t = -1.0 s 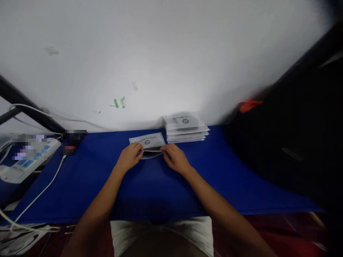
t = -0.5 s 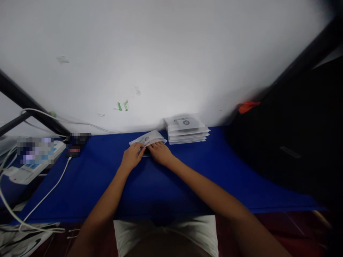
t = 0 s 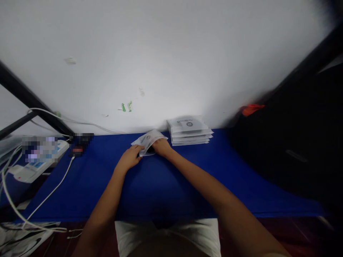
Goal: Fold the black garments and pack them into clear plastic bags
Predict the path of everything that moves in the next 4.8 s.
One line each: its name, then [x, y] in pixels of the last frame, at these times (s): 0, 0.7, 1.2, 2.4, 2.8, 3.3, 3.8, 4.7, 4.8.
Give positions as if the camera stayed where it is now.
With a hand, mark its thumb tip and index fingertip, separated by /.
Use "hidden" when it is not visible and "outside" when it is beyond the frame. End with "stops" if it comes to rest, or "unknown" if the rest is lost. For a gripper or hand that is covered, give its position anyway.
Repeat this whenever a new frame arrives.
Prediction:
black garment: [151, 150] [159, 168] [167, 171] [167, 177] [158, 175] [158, 173] [161, 174] [165, 171] [166, 171]
left hand: [141, 157]/[145, 148] [138, 152]/[141, 146] [144, 149]/[144, 148] [161, 177]/[165, 161] [147, 172]/[153, 159] [123, 168]/[126, 161] [154, 182]/[154, 167] [145, 155]/[145, 152] [149, 163]/[149, 155]
right hand: [152, 144]/[148, 141] [174, 171]/[160, 170] [182, 167]/[175, 160] [171, 176]/[166, 163] [174, 173]/[163, 168] [190, 172]/[177, 168] [186, 181]/[181, 170] [188, 156]/[184, 146] [182, 162]/[179, 151]

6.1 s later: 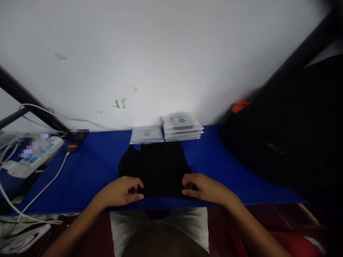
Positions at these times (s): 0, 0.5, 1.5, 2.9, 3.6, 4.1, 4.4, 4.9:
black garment: [158, 170] [156, 188] stops
frosted plastic bag with logo: [181, 120] [180, 121] [154, 154] [162, 155] [161, 160] [160, 159] stops
left hand: [143, 197]/[143, 191] [153, 183]/[152, 163] [156, 173]/[159, 168] [140, 165]/[144, 168] [155, 165]/[156, 166] [154, 162]/[155, 163] [156, 164]/[159, 164] [153, 164]/[155, 163]
right hand: [184, 191]/[185, 189] [188, 133]/[182, 124] [162, 157]/[158, 152] [189, 163]/[183, 163] [184, 173]/[178, 171] [158, 174]/[151, 165] [157, 165]/[153, 161] [163, 187]/[152, 178]

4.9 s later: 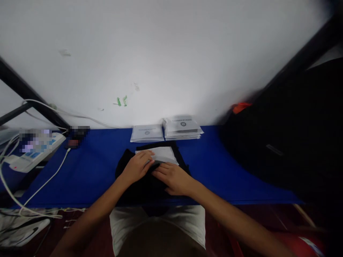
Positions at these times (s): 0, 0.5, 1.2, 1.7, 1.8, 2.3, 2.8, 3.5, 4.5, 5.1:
frosted plastic bag with logo: [158, 156] [153, 155] [143, 133] stops
black garment: [158, 167] [180, 171] [177, 173] [169, 174] [167, 172] [158, 171] [154, 167] [157, 168] [156, 169] [158, 176]
left hand: [153, 162]/[155, 161] [153, 170]/[156, 169] [143, 139]/[143, 139] [176, 192]/[175, 157] [174, 186]/[173, 158] [147, 175]/[142, 159] [121, 165]/[118, 160] [144, 172]/[146, 164] [142, 171]/[143, 162] [139, 197]/[140, 192]
right hand: [162, 184]/[152, 176] [190, 175]/[179, 165] [183, 180]/[173, 173] [174, 179]/[164, 169] [175, 179]/[164, 167] [189, 179]/[175, 178] [197, 177]/[184, 174] [185, 176]/[178, 166] [171, 172]/[171, 165] [182, 187]/[184, 184]

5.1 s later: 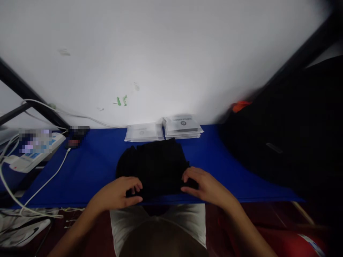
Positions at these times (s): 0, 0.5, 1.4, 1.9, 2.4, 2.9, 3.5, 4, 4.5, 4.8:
black garment: [159, 175] [160, 172] [162, 163] [160, 168] [158, 174] stops
frosted plastic bag with logo: [183, 124] [183, 124] [183, 124] [183, 124] [183, 124] [180, 122] [181, 124] [149, 152] [151, 148] [147, 148]
left hand: [140, 196]/[141, 190] [145, 154]/[143, 144] [139, 142]/[138, 137] [156, 171]/[152, 155] [158, 173]/[154, 155] [158, 173]/[153, 155] [157, 172]/[154, 156] [143, 161]/[146, 157] [134, 156]/[136, 156] [138, 156]/[138, 153]
right hand: [182, 185]/[185, 182] [180, 151]/[177, 144] [178, 134]/[175, 130] [163, 167]/[163, 154] [169, 170]/[172, 156] [185, 130]/[180, 123] [183, 126]/[179, 121] [156, 160]/[149, 154] [175, 157]/[167, 152] [173, 161]/[161, 157]

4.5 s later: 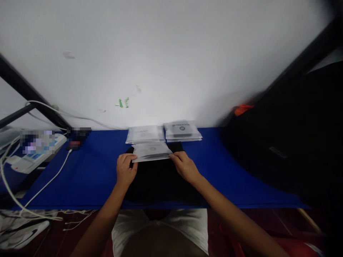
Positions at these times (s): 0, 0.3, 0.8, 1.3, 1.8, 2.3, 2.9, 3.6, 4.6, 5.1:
frosted plastic bag with logo: [152, 151] [148, 151] [143, 154] [152, 153] [153, 154] [156, 151] [153, 149] [163, 158] [147, 130] [146, 132]
black garment: hidden hidden hidden hidden hidden hidden hidden [187, 183] [180, 178] [170, 178]
left hand: [135, 159]/[137, 158] [139, 159]/[139, 156] [159, 168]/[161, 168] [135, 163]/[137, 163] [147, 162]/[150, 160] [144, 156]/[151, 149] [141, 159]/[150, 149] [155, 169]/[156, 163] [143, 139]/[142, 135] [174, 193]/[181, 164]
right hand: [176, 160]/[168, 156] [174, 164]/[162, 160] [167, 170]/[158, 169] [178, 164]/[171, 166] [173, 169]/[166, 169] [151, 165]/[145, 157] [151, 161]/[147, 155] [184, 188]/[179, 179] [183, 186]/[174, 179] [177, 181]/[167, 179]

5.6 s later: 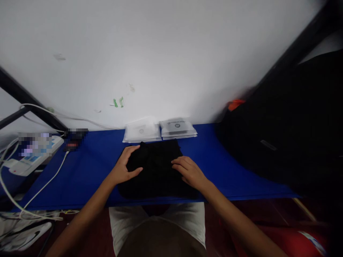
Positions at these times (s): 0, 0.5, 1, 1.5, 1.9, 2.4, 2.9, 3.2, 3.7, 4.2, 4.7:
black garment: [155, 165] [159, 166] [156, 165] [156, 165] [155, 156] [155, 162] [157, 173] [153, 173] [156, 171] stops
left hand: [141, 166]/[140, 146] [145, 166]/[146, 158] [144, 166]/[145, 155] [143, 162]/[144, 162] [138, 147]/[138, 145] [148, 165]/[147, 154] [142, 188]/[141, 184] [142, 175]/[141, 168] [145, 184]/[139, 164] [146, 183]/[141, 163] [143, 187]/[138, 167]
right hand: [184, 172]/[170, 168] [188, 170]/[176, 169] [191, 168]/[178, 169] [182, 167]/[176, 162] [175, 143]/[173, 139] [163, 163]/[163, 153] [177, 187]/[181, 185] [162, 178]/[160, 170] [161, 179]/[165, 161] [174, 155]/[171, 146] [181, 130]/[177, 123]

